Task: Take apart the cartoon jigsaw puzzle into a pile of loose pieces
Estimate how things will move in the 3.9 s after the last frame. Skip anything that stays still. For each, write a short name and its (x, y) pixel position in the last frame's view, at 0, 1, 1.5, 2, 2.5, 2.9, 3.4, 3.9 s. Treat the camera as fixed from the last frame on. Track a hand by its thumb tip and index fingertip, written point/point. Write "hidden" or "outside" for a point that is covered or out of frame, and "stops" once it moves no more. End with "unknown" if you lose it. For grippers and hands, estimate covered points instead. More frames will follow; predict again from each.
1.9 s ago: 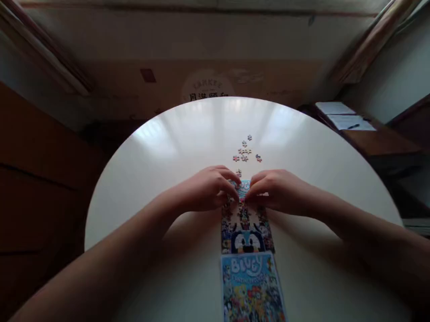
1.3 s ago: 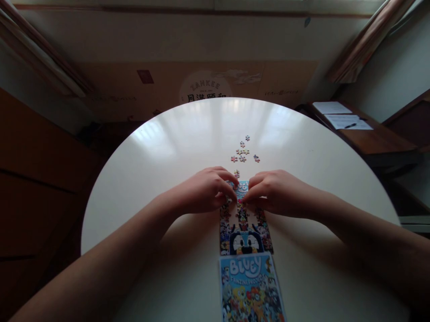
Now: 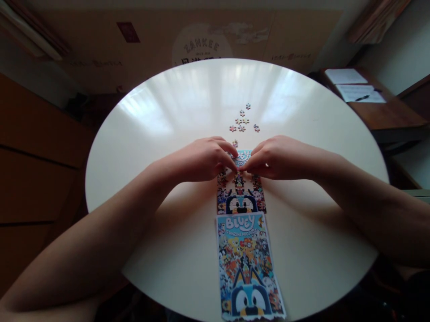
left hand: (223, 165)/(239, 175) (214, 161)/(235, 172) (214, 162)/(235, 173) (216, 161)/(234, 172) (221, 150)/(211, 146) (225, 152)/(210, 148) (224, 156)/(208, 150) (216, 161)/(204, 154)
right hand: (253, 171)/(242, 176) (251, 171)/(236, 176) (254, 177)/(243, 186) (254, 178)/(247, 189) (257, 138)/(247, 142) (244, 154)/(248, 151) (237, 157)/(247, 154) (269, 107)/(267, 108)

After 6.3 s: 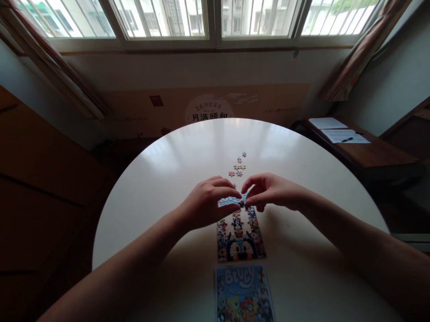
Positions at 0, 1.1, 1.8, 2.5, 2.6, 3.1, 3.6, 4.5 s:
dark blue and orange jigsaw piece: (242, 202) (237, 192) (238, 194) (238, 202) (238, 202) (233, 228) (232, 236) (235, 228)
left hand: (241, 207)/(242, 202) (237, 196)/(235, 198) (237, 196)/(235, 200) (237, 202)/(236, 207) (234, 200)/(233, 206) (221, 221)/(221, 222) (222, 222)/(219, 223) (224, 224)/(224, 221)
right hand: (245, 205)/(242, 197) (241, 198)/(237, 189) (243, 201)/(240, 188) (248, 209)/(241, 210) (249, 208)/(242, 208) (242, 231)/(239, 237) stops

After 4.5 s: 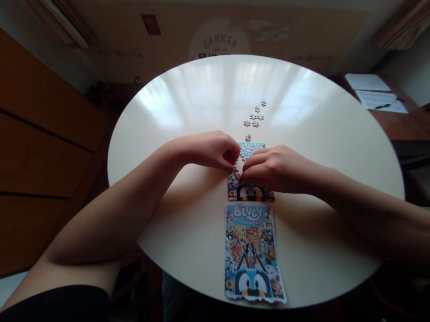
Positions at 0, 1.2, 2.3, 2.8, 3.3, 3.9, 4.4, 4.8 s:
left hand: (230, 170)/(230, 169) (235, 174)/(229, 169) (232, 169)/(226, 167) (228, 133)/(226, 136) (237, 143)/(244, 140) (239, 143)/(244, 134) (233, 134)/(234, 123) (230, 131)/(232, 121)
right hand: (248, 179)/(246, 184) (266, 174)/(247, 180) (277, 117)/(271, 109) (272, 122)/(264, 111) (274, 121)/(272, 101) (268, 111)/(263, 100) (264, 116)/(262, 101) (268, 115)/(260, 110)

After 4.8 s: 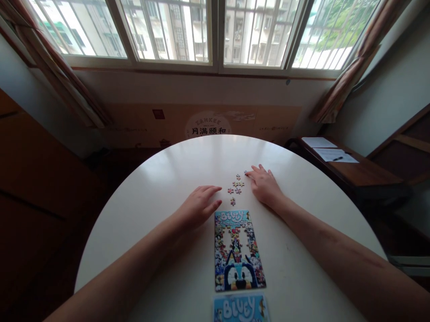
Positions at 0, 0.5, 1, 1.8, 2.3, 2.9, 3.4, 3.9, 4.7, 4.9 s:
bluish jigsaw piece: (246, 174) (260, 183) (264, 189) (246, 249) (244, 251) (243, 249) (244, 253) (244, 255) stops
left hand: (221, 201)/(222, 190) (221, 203)/(224, 194) (222, 204)/(225, 194) (230, 248)/(216, 248) (226, 252)/(240, 259) (225, 253)/(245, 248) (227, 255)/(246, 259) (226, 256)/(246, 259) (224, 255)/(247, 263) (224, 255)/(247, 264)
right hand: (253, 180)/(246, 175) (268, 186)/(261, 183) (269, 189)/(266, 191) (253, 251)/(246, 243) (252, 255)/(245, 242) (254, 253)/(247, 242) (254, 254)/(252, 239) (256, 251)/(259, 242) (254, 253)/(265, 243) (254, 253)/(266, 245)

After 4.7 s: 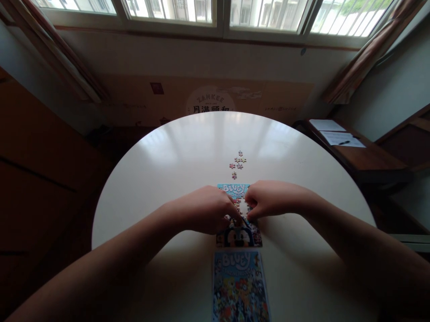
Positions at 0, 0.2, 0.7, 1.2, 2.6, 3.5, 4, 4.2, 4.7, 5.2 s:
pinkish red jigsaw piece: (232, 165) (232, 165) (232, 165) (232, 165) (232, 165) (232, 165) (232, 165) (232, 165) (232, 167) (218, 170)
left hand: (222, 220)/(244, 227) (223, 220)/(244, 228) (237, 219)/(245, 225) (216, 166)/(207, 175) (201, 154)/(193, 164) (207, 163)/(203, 170) (213, 164)/(207, 172) (219, 168)/(222, 168) (228, 170)/(232, 170) (218, 171)/(219, 170)
right hand: (251, 220)/(262, 212) (250, 220)/(263, 213) (275, 167)/(279, 169) (274, 153)/(280, 163) (279, 150)/(283, 160) (275, 159)/(279, 166) (250, 158)/(249, 159) (242, 160)/(241, 158) (247, 161)/(243, 160) (249, 161)/(248, 160)

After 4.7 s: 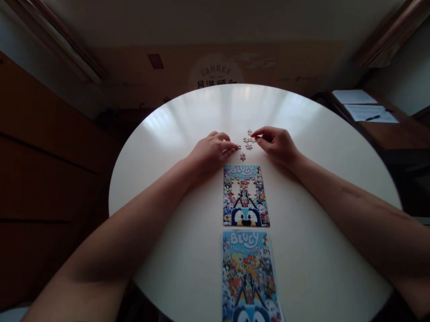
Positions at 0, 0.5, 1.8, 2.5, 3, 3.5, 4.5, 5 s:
pinkish red jigsaw piece: (239, 147) (224, 150) (216, 151) (215, 151) (216, 152) (228, 164) (237, 189) (239, 190)
left hand: (234, 150)/(238, 150) (223, 151)/(224, 151) (213, 152)/(217, 149) (214, 155)/(214, 153) (215, 157)/(216, 152) (226, 165)/(230, 163) (232, 193)/(238, 191) (231, 191)/(239, 192)
right hand: (255, 140)/(251, 139) (258, 140)/(256, 139) (255, 141)/(251, 140) (255, 142)/(250, 141) (257, 141)/(252, 140) (265, 137)/(259, 136) (253, 205)/(243, 205) (249, 204)/(242, 199)

